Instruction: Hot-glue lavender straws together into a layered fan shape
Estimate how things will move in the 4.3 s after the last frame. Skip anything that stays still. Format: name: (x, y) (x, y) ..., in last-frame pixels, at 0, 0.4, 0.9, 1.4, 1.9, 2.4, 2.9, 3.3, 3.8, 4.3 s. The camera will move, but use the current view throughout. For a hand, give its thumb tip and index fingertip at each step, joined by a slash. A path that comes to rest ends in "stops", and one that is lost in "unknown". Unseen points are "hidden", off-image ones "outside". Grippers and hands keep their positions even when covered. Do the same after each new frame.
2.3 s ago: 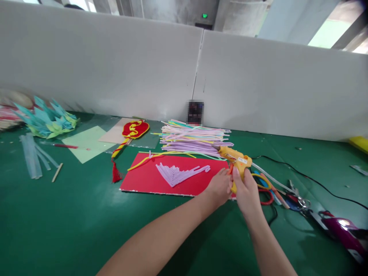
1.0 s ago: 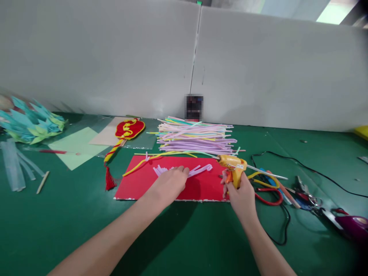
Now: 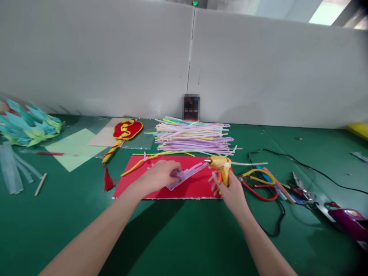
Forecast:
yellow hot glue gun: (223, 166) (226, 169) (230, 169) (227, 170) (228, 170) (237, 164) (237, 162) (236, 166) (229, 170) (229, 170)
lavender layered fan shape: (179, 179) (189, 192) (195, 196) (193, 200) (190, 198) (185, 191) (183, 192) (181, 191) stops
left hand: (178, 178)/(181, 177) (190, 192)/(191, 190) (201, 187)/(205, 181) (203, 185)/(202, 187) (202, 184)/(201, 184) (193, 174)/(192, 172) (193, 171)/(196, 162) (190, 169)/(196, 162) (191, 170)/(198, 163) (192, 170)/(198, 163)
right hand: (212, 174)/(215, 175) (210, 179)/(216, 173) (213, 179)/(221, 177) (209, 182)/(217, 178) (212, 179)/(218, 178) (218, 175)/(228, 174) (221, 174)/(230, 175) (226, 178)/(233, 173) (222, 181)/(227, 175) (223, 182)/(227, 177)

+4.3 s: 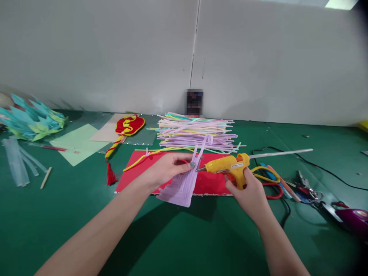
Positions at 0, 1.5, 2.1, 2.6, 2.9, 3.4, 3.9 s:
yellow hot glue gun: (232, 166) (237, 163) (241, 161) (240, 161) (242, 162) (246, 160) (247, 159)
lavender layered fan shape: (182, 188) (183, 191) (184, 192) (184, 192) (184, 192) (185, 195) (185, 196)
left hand: (195, 166)/(202, 159) (196, 170)/(202, 161) (196, 171)/(200, 162) (196, 170)/(201, 162) (196, 171)/(202, 163) (198, 173)/(202, 164) (199, 175)/(203, 166)
right hand: (226, 178)/(231, 174) (231, 175)/(236, 174) (234, 173)/(241, 176) (234, 174)/(241, 177) (234, 174)/(241, 176) (237, 173)/(244, 174) (238, 172)/(245, 174)

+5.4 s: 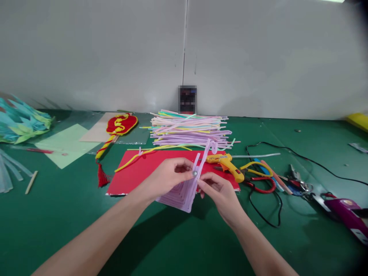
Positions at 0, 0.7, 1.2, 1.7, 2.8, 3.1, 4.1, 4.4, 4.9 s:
lavender layered fan shape: (184, 193) (185, 191) (185, 194) (188, 197) (188, 198) (187, 197) (185, 204) (183, 207) (183, 208)
left hand: (194, 173)/(194, 173) (194, 171)/(194, 171) (196, 174)/(195, 175) (200, 178)/(199, 181) (201, 176)/(201, 179) (200, 176)/(201, 178) (203, 183)/(203, 186) (206, 187)/(204, 190) (206, 188)/(204, 190)
right hand: (198, 181)/(197, 182) (200, 180)/(199, 182) (209, 173)/(206, 174) (213, 171)/(212, 170) (213, 172)/(213, 172) (212, 173)/(212, 173) (216, 172)/(212, 166) (218, 176)/(213, 173) (219, 177)/(214, 177)

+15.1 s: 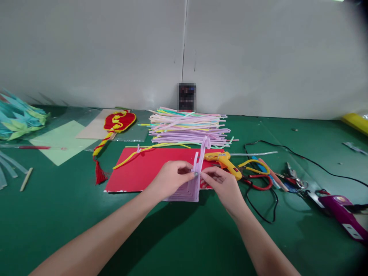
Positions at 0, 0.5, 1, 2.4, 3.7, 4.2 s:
lavender layered fan shape: (188, 189) (189, 189) (189, 188) (189, 188) (176, 163) (167, 162)
left hand: (195, 174)/(195, 176) (196, 174)/(196, 172) (196, 174)/(194, 176) (196, 174)/(195, 176) (171, 165)/(161, 153) (162, 165)/(153, 155)
right hand: (201, 175)/(201, 174) (203, 174)/(202, 173) (202, 174)/(202, 173) (203, 172)/(201, 174) (216, 164)/(208, 166) (226, 165)/(225, 155)

